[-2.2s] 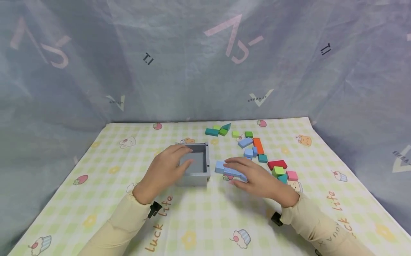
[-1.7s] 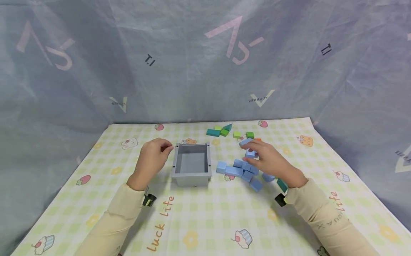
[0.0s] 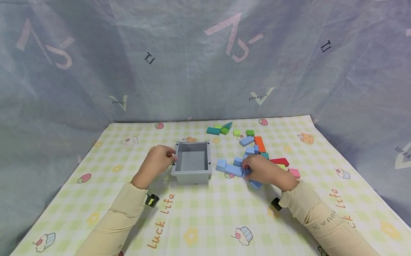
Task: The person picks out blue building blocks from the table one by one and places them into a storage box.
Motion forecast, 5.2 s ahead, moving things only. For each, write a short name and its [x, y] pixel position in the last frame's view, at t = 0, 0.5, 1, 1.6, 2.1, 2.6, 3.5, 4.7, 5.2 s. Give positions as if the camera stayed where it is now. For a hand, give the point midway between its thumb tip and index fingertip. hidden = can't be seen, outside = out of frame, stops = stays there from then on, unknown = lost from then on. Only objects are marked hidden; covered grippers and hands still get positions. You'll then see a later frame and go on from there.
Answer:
light blue cube block: [247, 173] [248, 172] [248, 163] [220, 154] [200, 159] [196, 169] stops
right hand: [244, 175] [245, 175] [246, 166] [219, 156] [197, 159] [196, 161] [207, 150] [236, 162] [236, 162]

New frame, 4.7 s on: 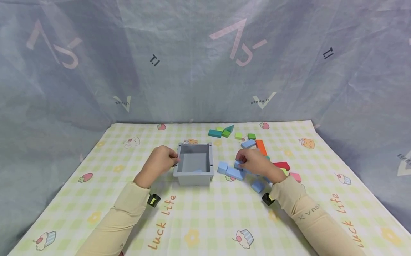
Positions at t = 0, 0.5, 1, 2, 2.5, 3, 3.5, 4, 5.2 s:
small light blue block: [238, 164] [238, 164] [239, 156] [208, 155] [203, 162] stops
right hand: [238, 164] [238, 164] [240, 156] [208, 156] [204, 160] [203, 161] [208, 158] [220, 158] [217, 170]

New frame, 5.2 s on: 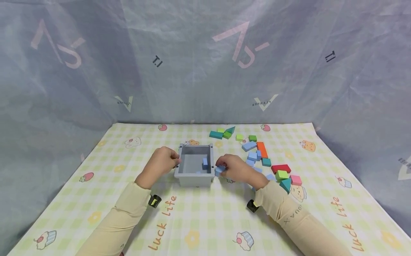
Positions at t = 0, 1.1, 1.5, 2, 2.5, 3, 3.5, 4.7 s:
light blue cube block: [220, 169] [225, 159] [219, 153] [209, 161] [200, 171] stops
right hand: [218, 171] [224, 160] [219, 155] [208, 162] [206, 166] [208, 165] [218, 157] [243, 155]

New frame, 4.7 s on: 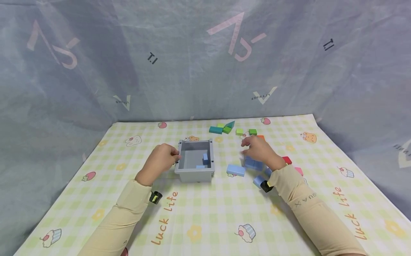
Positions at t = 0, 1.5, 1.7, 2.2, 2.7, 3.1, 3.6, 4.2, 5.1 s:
light blue cube block: hidden [247, 142] [239, 142] [214, 152] [207, 159] [204, 162] [196, 157] stops
right hand: [243, 149] [244, 144] [239, 141] [215, 153] [208, 160] [208, 161] [208, 162] [216, 154] [246, 158]

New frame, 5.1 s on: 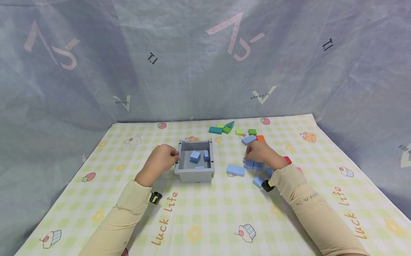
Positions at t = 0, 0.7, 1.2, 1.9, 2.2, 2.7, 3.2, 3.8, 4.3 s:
light blue cube block: [247, 158] [240, 161] [247, 143] [214, 149] [204, 162] [187, 163] stops
right hand: [246, 157] [240, 160] [244, 148] [214, 149] [205, 160] [206, 162] [214, 155] [251, 139] [254, 146]

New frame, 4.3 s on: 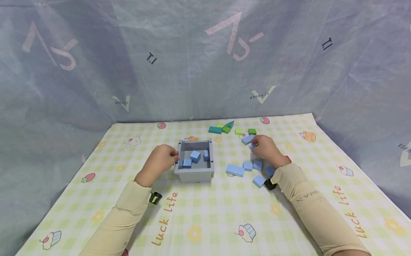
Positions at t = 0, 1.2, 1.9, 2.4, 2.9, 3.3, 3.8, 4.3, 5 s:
small light blue block: [254, 146] [250, 148] [230, 143] [209, 155] [208, 160] hidden hidden hidden hidden
right hand: [254, 145] [250, 149] [226, 144] [206, 156] [204, 160] [205, 162] [211, 158] [230, 155] [228, 174]

